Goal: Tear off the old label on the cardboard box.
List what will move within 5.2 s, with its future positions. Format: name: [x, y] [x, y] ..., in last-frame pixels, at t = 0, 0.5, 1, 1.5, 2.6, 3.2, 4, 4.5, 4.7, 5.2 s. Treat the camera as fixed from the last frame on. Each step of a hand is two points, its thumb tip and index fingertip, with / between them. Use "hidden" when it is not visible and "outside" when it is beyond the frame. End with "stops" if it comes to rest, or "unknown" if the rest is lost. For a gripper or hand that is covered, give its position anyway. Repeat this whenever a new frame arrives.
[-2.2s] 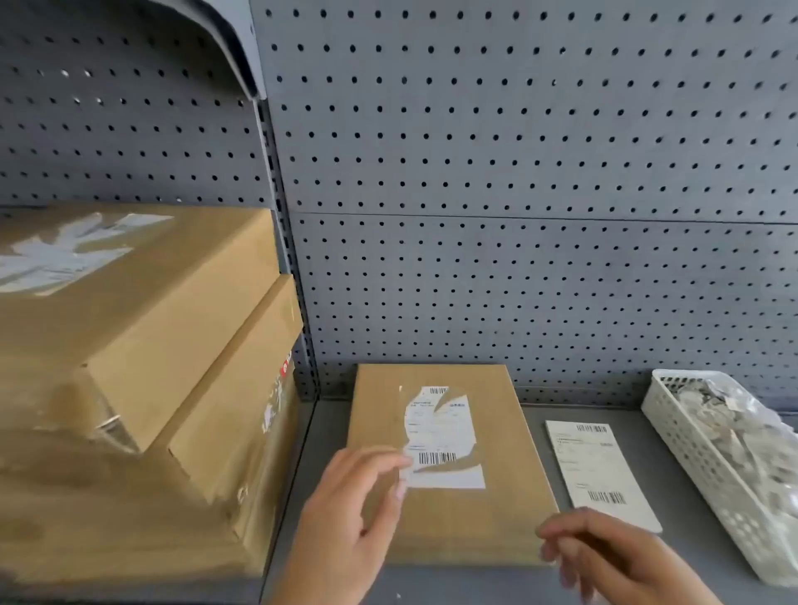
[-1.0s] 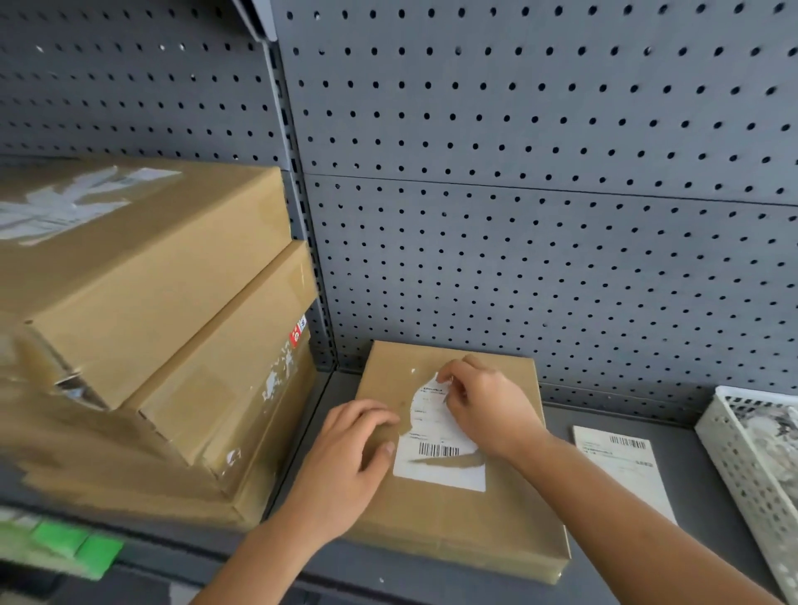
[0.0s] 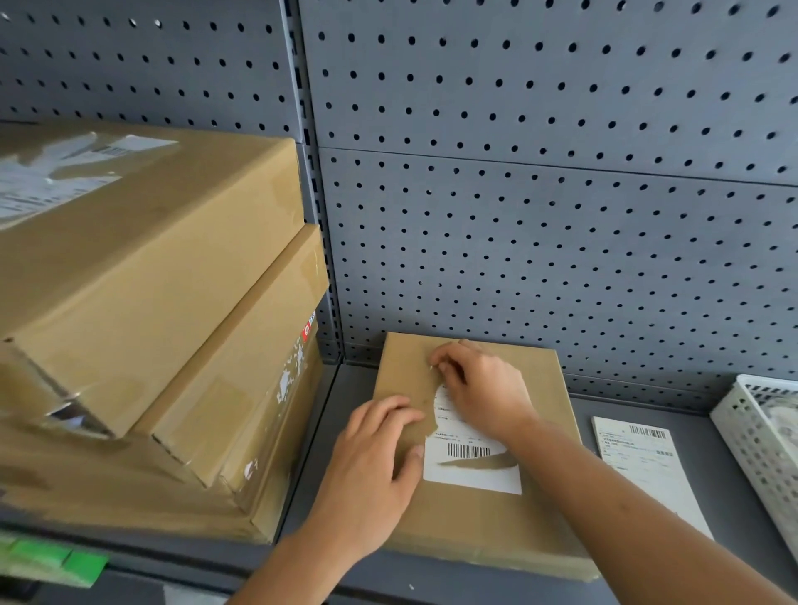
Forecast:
right hand: [446, 362]/[434, 363] [448, 364]/[436, 365] [444, 364]/[434, 365] [438, 369]/[437, 371] [461, 358]/[457, 362] [470, 362]/[462, 367] [468, 363]/[462, 369] [466, 367]/[466, 362] [469, 370]/[470, 365] [472, 367]/[468, 372]

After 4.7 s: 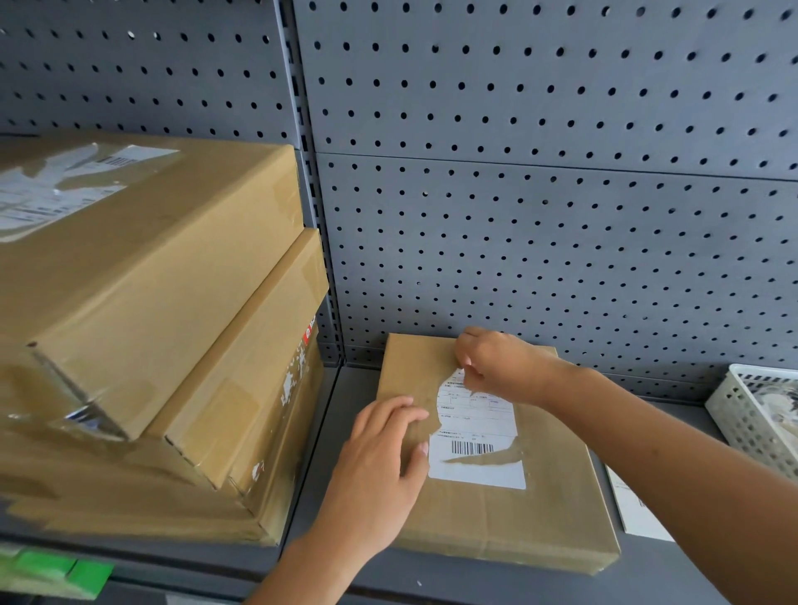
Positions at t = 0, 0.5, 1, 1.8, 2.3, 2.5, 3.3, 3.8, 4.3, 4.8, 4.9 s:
right hand: [469, 367]/[470, 362] [472, 364]/[468, 370] [493, 349]/[490, 355] [475, 366]/[460, 377] [481, 365]/[465, 374] [478, 368]/[460, 373] [472, 364]/[460, 368] [463, 367]/[463, 365] [468, 367]/[464, 368] [464, 375]/[466, 370] [468, 370]/[467, 372]

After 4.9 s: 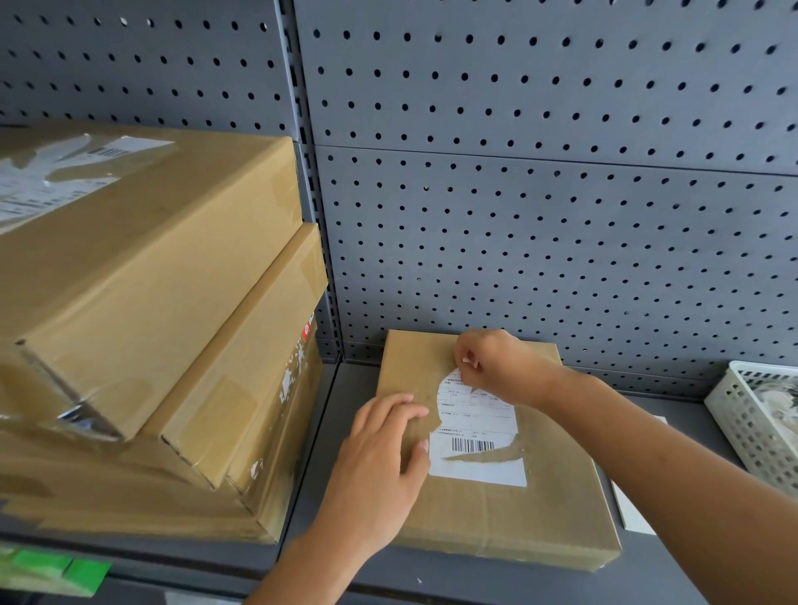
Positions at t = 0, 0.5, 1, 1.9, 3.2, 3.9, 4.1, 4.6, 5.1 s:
right hand: [468, 367]/[467, 369] [476, 364]/[464, 376] [480, 364]/[468, 375] [470, 368]/[468, 370] [468, 361]/[464, 367] [466, 377]/[467, 372] [467, 366]/[458, 367] [480, 368]/[471, 377] [471, 386]/[461, 386]

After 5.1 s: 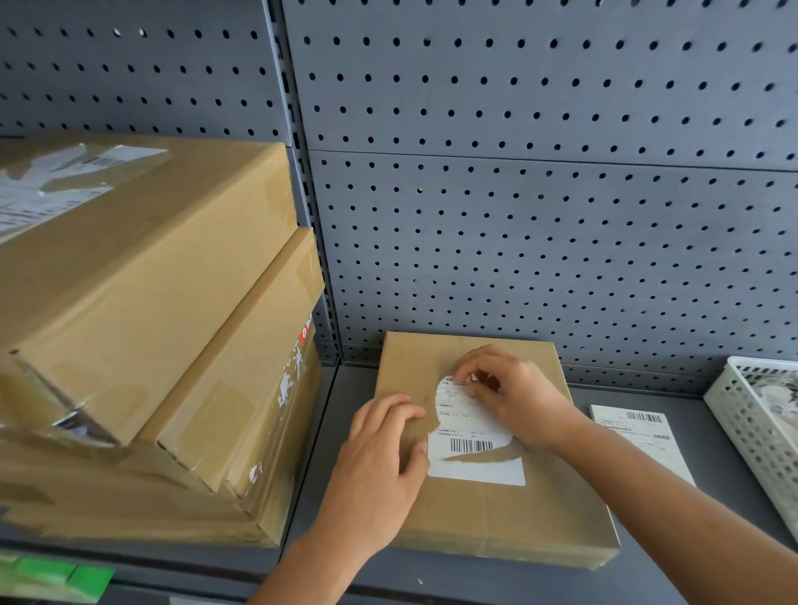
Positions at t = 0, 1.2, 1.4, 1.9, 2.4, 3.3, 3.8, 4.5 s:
torn white shipping label: [473, 433] [478, 435] [483, 431] [472, 454] [481, 460] [604, 414] outside hidden
right hand: [469, 387]/[459, 386] [496, 382]/[480, 386] [499, 370]/[477, 366] [448, 465]/[436, 423] [470, 440]/[470, 445] [618, 378]/[601, 377] outside outside

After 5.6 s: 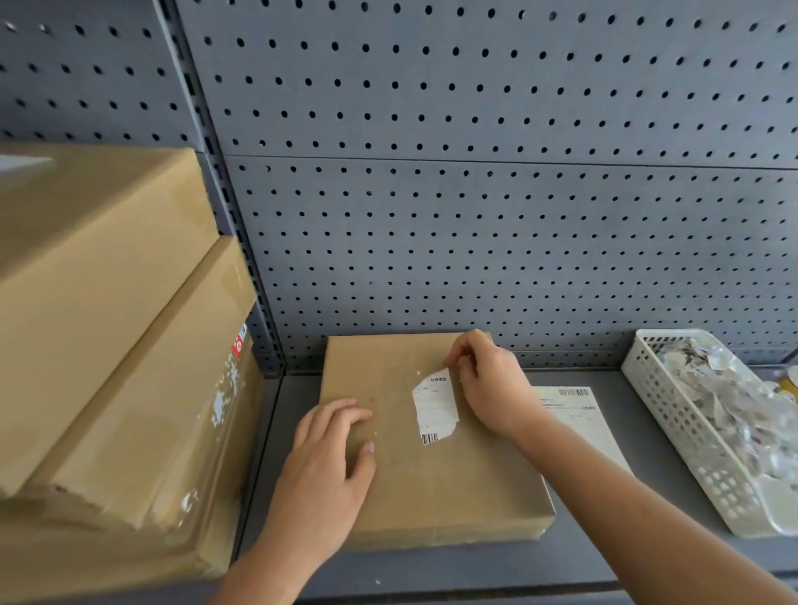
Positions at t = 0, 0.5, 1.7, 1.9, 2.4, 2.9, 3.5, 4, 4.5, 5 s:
right hand: [473, 358]/[456, 360] [471, 363]/[453, 367] [451, 374]/[437, 374] [454, 379]/[443, 379] [449, 381]/[436, 368] [456, 386]/[449, 375] [475, 377]/[472, 368] [459, 366]/[442, 360] [460, 370]/[441, 365] [464, 370]/[441, 373]

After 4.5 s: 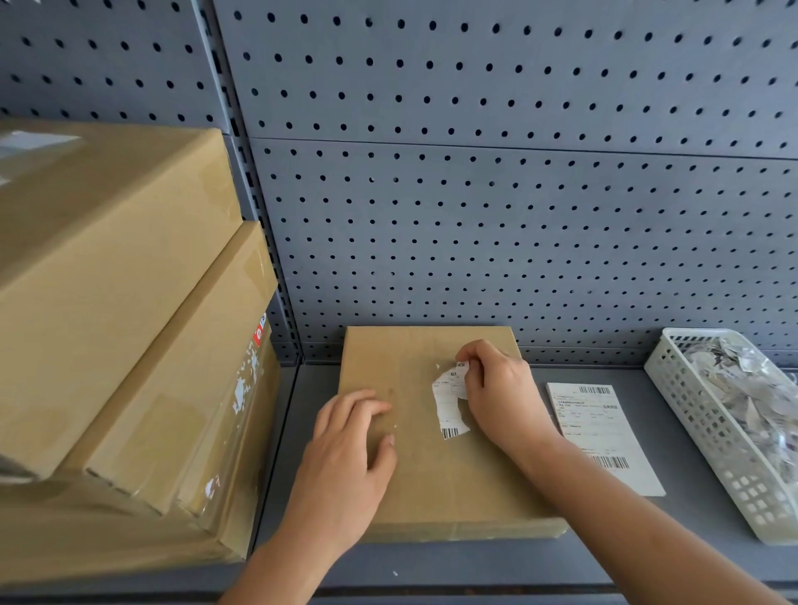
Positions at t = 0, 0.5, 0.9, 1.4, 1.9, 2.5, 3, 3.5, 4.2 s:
right hand: [482, 364]/[462, 358] [486, 364]/[462, 367] [476, 372]/[457, 364] [475, 370]/[455, 364] [458, 393]/[442, 361] [440, 428]/[437, 385] [439, 434]/[437, 385] [445, 417]/[446, 388] [439, 433]/[447, 398]

